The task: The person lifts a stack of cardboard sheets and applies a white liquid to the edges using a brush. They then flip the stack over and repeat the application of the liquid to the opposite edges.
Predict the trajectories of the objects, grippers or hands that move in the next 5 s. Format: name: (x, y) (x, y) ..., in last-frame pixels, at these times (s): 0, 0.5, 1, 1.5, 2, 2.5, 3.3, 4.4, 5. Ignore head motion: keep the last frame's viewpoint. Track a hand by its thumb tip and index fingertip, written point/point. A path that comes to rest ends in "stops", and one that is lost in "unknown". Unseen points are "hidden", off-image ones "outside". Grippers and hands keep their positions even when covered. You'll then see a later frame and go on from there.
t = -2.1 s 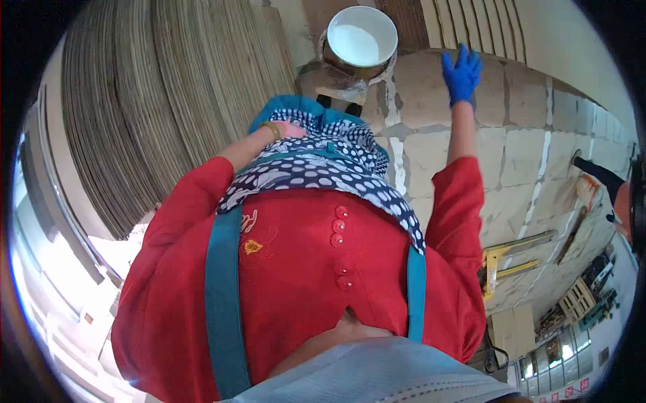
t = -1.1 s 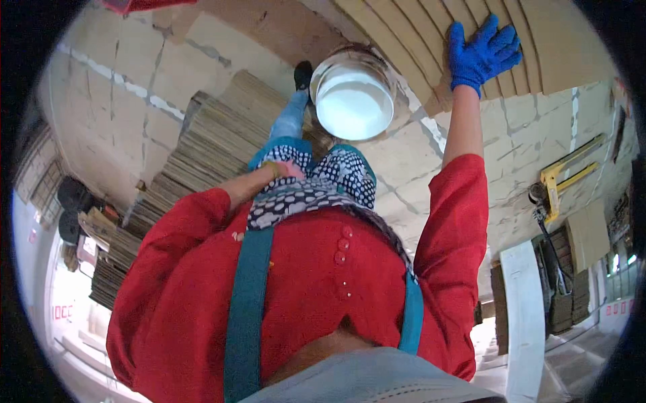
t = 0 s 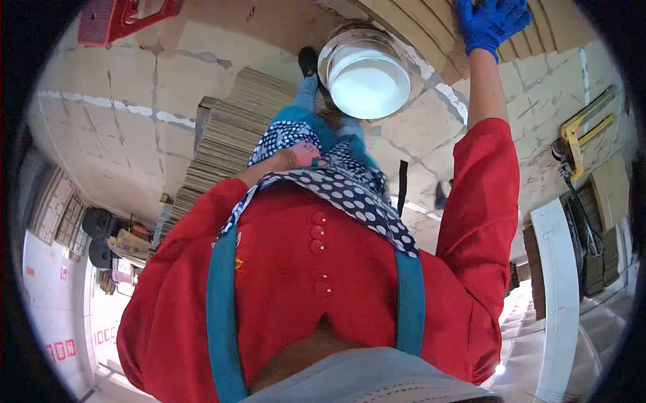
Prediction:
left hand: (317, 165)/(314, 157) (301, 149)/(298, 149) (266, 139)/(265, 138) (224, 82)/(220, 77) unknown

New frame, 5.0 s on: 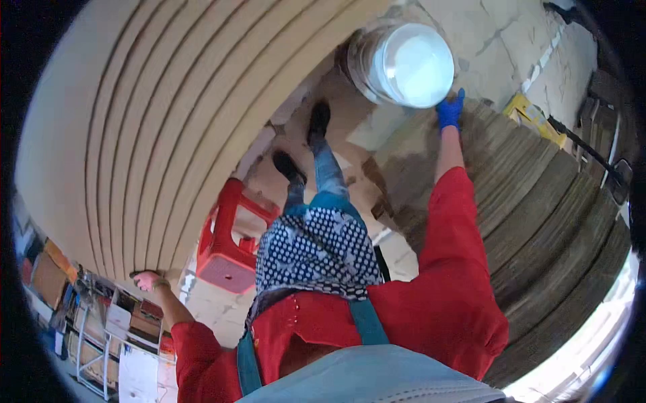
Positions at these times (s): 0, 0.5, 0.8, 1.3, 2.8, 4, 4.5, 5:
wide wooden-handled glue brush: hidden hidden (466, 95) (465, 85) (454, 88) (205, 183) hidden hidden
left hand: (140, 273)/(135, 279) (135, 261)/(138, 271) (135, 260)/(138, 271) (134, 260)/(138, 270) (135, 262)/(140, 271) (118, 267)/(125, 273) unknown
right hand: (448, 94)/(453, 88) (444, 77)/(440, 70) (480, 105)/(472, 95) (484, 87)/(481, 76) (476, 99)/(462, 84) (223, 196)/(204, 189) unknown

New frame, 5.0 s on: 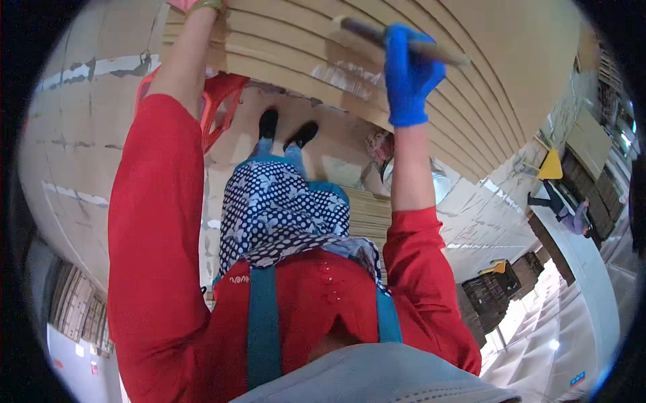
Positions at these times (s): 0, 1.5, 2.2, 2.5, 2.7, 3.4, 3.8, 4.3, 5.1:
wide wooden-handled glue brush: hidden outside outside outside outside (386, 34) (432, 15) (395, 2) (319, 120)

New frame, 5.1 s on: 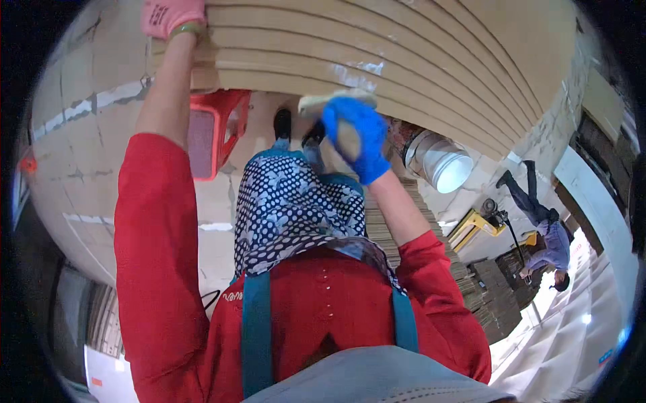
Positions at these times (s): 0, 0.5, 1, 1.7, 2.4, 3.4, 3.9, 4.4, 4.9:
wide wooden-handled glue brush: (340, 115) (456, 40) outside outside (443, 43) (474, 157) (481, 182) (478, 166) (508, 167)
right hand: (336, 109)/(335, 106) (463, 34)/(460, 32) outside outside (441, 39)/(440, 39) (478, 158)/(476, 157) (482, 190)/(483, 185) (475, 161)/(477, 161) (505, 162)/(507, 159)

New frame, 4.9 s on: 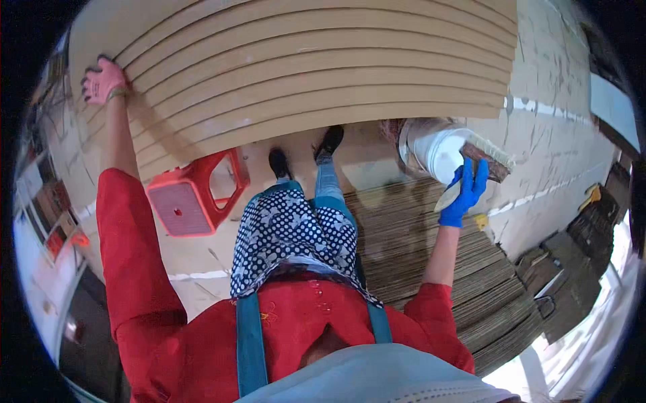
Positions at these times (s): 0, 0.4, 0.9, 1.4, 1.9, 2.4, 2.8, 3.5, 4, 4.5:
wide wooden-handled glue brush: (476, 169) (277, 35) outside outside outside outside outside (196, 94) (264, 80) (286, 76)
left hand: (103, 58)/(90, 73) (103, 59)/(87, 75) (103, 59)/(88, 75) (102, 59)/(86, 76) (103, 60)/(87, 76) (101, 60)/(85, 77) (101, 59)/(86, 77) (101, 59)/(85, 75) (221, 125)/(171, 101) (284, 72)/(269, 68)
right hand: (466, 166)/(473, 157) (275, 33)/(274, 28) outside outside outside outside outside (194, 88)/(196, 86) (258, 80)/(269, 74) outside

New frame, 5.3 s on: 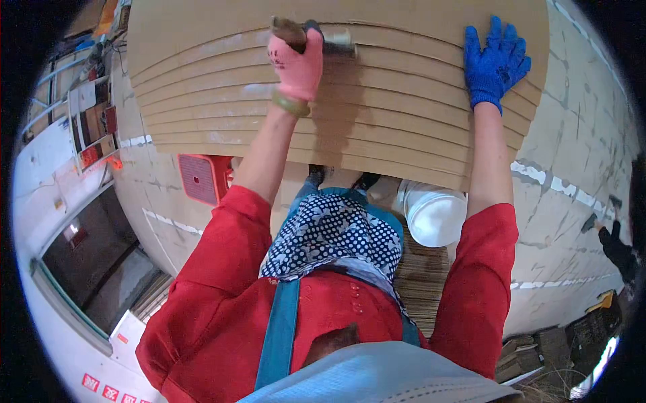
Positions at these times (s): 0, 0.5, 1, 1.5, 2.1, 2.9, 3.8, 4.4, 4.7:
wide wooden-handled glue brush: (313, 39) (354, 63) (371, 97) (213, 99) (334, 41) (394, 28) (344, 24) (315, 25) (315, 51)
left hand: (314, 27)/(305, 34) (353, 45)/(340, 49) (372, 87)/(361, 82) (203, 94)/(207, 99) (338, 32)/(330, 38) (399, 6)/(389, 6) (409, 18)/(397, 12) (306, 18)/(300, 26) (322, 38)/(311, 42)

